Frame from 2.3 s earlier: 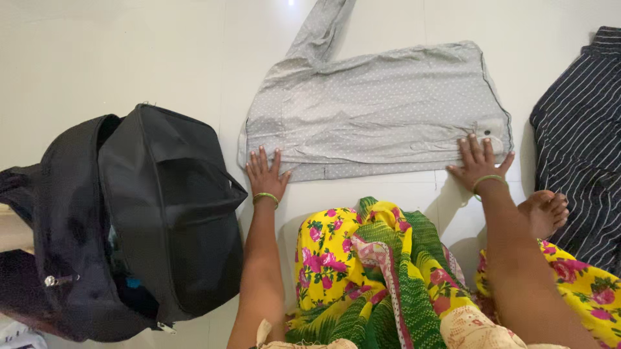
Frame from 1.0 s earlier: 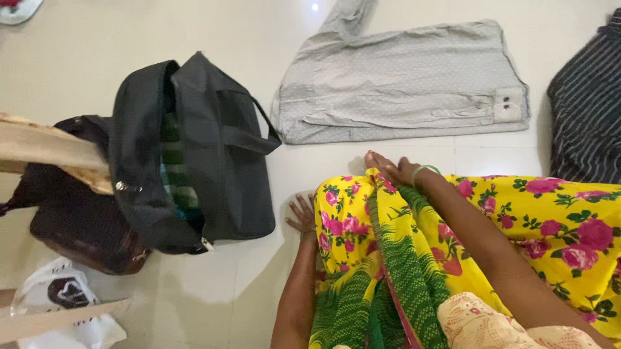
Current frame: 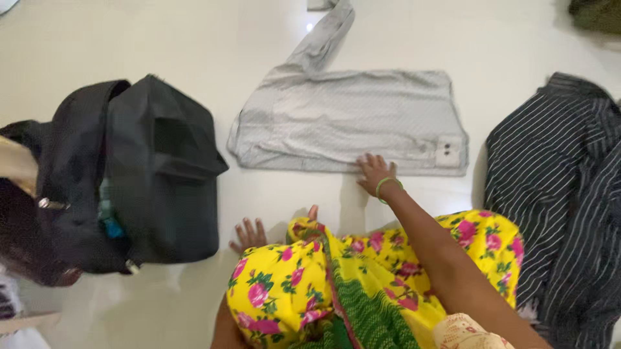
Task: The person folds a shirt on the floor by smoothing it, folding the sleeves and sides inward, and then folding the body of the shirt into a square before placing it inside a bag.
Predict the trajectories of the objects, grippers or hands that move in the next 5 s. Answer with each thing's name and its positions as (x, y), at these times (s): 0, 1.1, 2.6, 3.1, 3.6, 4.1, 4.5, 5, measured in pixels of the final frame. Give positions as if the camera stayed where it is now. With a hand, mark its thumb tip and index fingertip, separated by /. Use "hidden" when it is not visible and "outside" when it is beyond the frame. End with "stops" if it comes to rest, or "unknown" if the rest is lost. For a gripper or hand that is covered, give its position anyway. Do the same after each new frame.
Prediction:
left hand: (274, 237)/(254, 219) (259, 203)/(256, 198) (375, 275)/(368, 260) (372, 308)/(381, 305) (375, 305)/(382, 304) (362, 299)/(368, 295) (363, 269)/(365, 263) (307, 154)/(304, 139)
right hand: (360, 186)/(360, 165) (385, 168)/(392, 144) (397, 183)/(399, 160) (370, 195)/(367, 171) (391, 183)/(392, 157) (373, 185)/(369, 162) (365, 186)/(367, 164) (359, 159)/(367, 137)

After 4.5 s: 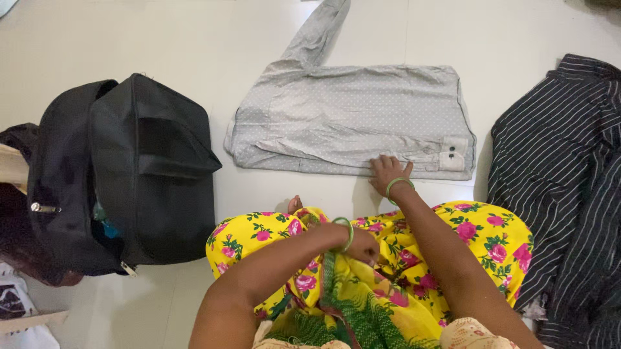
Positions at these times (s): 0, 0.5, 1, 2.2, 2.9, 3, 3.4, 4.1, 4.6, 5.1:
left hand: (369, 267)/(371, 260) (313, 149)/(309, 135) (302, 139)/(294, 123) (301, 123)/(299, 105) (343, 119)/(336, 97) (341, 118)/(336, 96) (292, 115)/(289, 96) (317, 121)/(316, 103) (282, 118)/(281, 99) (257, 91)/(252, 81)
right hand: (372, 181)/(374, 159) (366, 154)/(374, 131) (408, 140)/(417, 122) (408, 125)/(419, 104) (356, 123)/(362, 100) (358, 120)/(364, 98) (411, 112)/(423, 93) (370, 126)/(373, 105) (431, 116)/(444, 95) (446, 100)/(460, 75)

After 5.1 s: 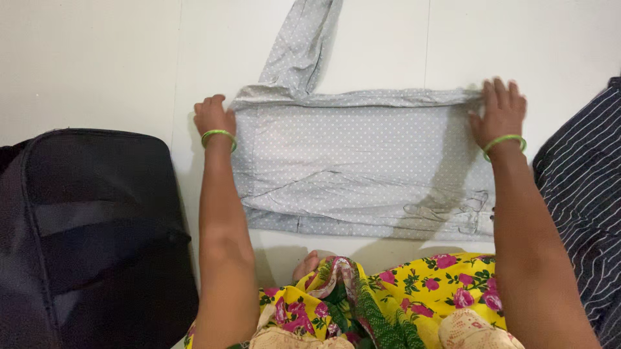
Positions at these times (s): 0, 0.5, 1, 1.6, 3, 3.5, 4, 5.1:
light grey dotted shirt: (359, 159) (363, 155) (365, 160) (364, 191) (359, 184) (362, 180) (359, 180) (367, 177)
left hand: (232, 112)/(224, 99) (237, 99)/(235, 90) (233, 109)/(230, 103) (249, 155)/(245, 152) (262, 155)/(261, 145) (268, 165)/(257, 139) (267, 158)/(254, 136) (335, 165)/(331, 134)
right hand: (468, 114)/(487, 82) (473, 99)/(474, 96) (494, 113)/(498, 126) (485, 172)/(478, 167) (392, 174)/(392, 155) (431, 169)/(442, 143) (450, 154)/(467, 136) (367, 131)/(363, 124)

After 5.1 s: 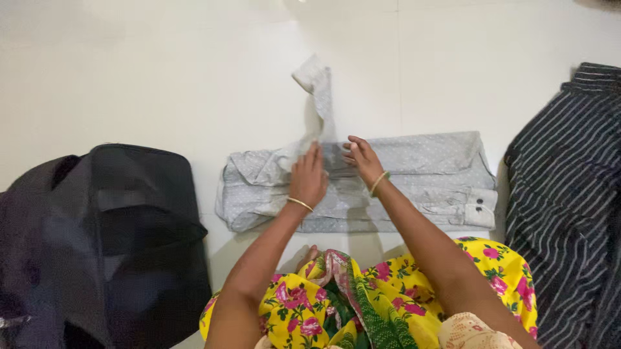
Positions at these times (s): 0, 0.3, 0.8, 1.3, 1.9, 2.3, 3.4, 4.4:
light grey dotted shirt: (353, 184) (344, 189) (349, 196) (349, 198) (350, 208) (348, 209) (363, 202) (363, 202)
left hand: (324, 175)/(318, 146) (324, 200)/(323, 174) (289, 176)/(270, 160) (277, 192)/(275, 187) (281, 204)/(282, 196) (257, 190)/(249, 181) (284, 183)/(271, 159) (340, 171)/(331, 150)
right hand: (353, 144)/(350, 138) (336, 137)/(344, 127) (305, 218)/(290, 217) (309, 226)/(304, 207) (308, 200)/(309, 182) (291, 267)/(281, 259) (417, 176)/(429, 151) (363, 175)/(366, 150)

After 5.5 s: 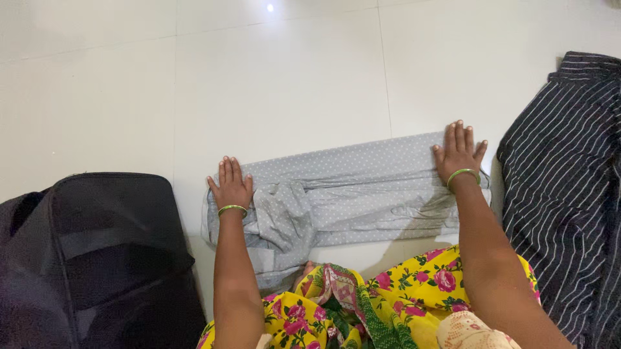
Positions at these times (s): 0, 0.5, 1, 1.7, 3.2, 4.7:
left hand: (248, 176)/(232, 158) (248, 172)/(245, 166) (249, 172)/(242, 168) (240, 160)/(229, 152) (260, 177)/(243, 160) (294, 165)/(277, 148)
right hand: (436, 146)/(452, 124) (389, 160)/(394, 134) (402, 158)/(409, 133) (401, 149)/(415, 124) (429, 146)/(443, 123) (355, 163)/(358, 139)

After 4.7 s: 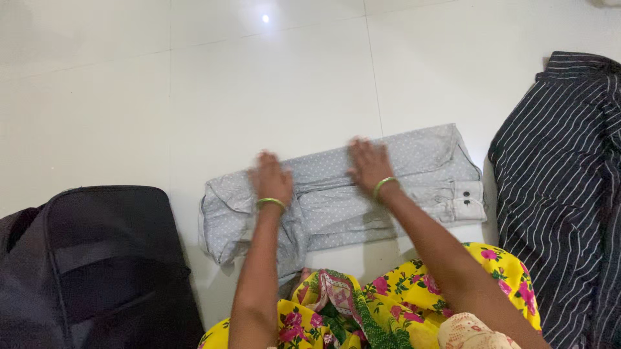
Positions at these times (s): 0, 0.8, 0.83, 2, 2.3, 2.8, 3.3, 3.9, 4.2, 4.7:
left hand: (288, 171)/(271, 154) (260, 185)/(238, 169) (260, 185)/(238, 170) (268, 182)/(254, 161) (249, 182)/(233, 164) (301, 170)/(281, 148) (272, 174)/(257, 153) (248, 179)/(223, 166) (295, 177)/(276, 162) (284, 185)/(266, 166)
right hand: (349, 168)/(352, 142) (412, 148)/(423, 124) (416, 147)/(428, 124) (386, 157)/(391, 131) (417, 145)/(429, 122) (362, 164)/(369, 136) (384, 157)/(390, 129) (424, 146)/(440, 123) (363, 178)/(364, 150) (408, 156)/(420, 130)

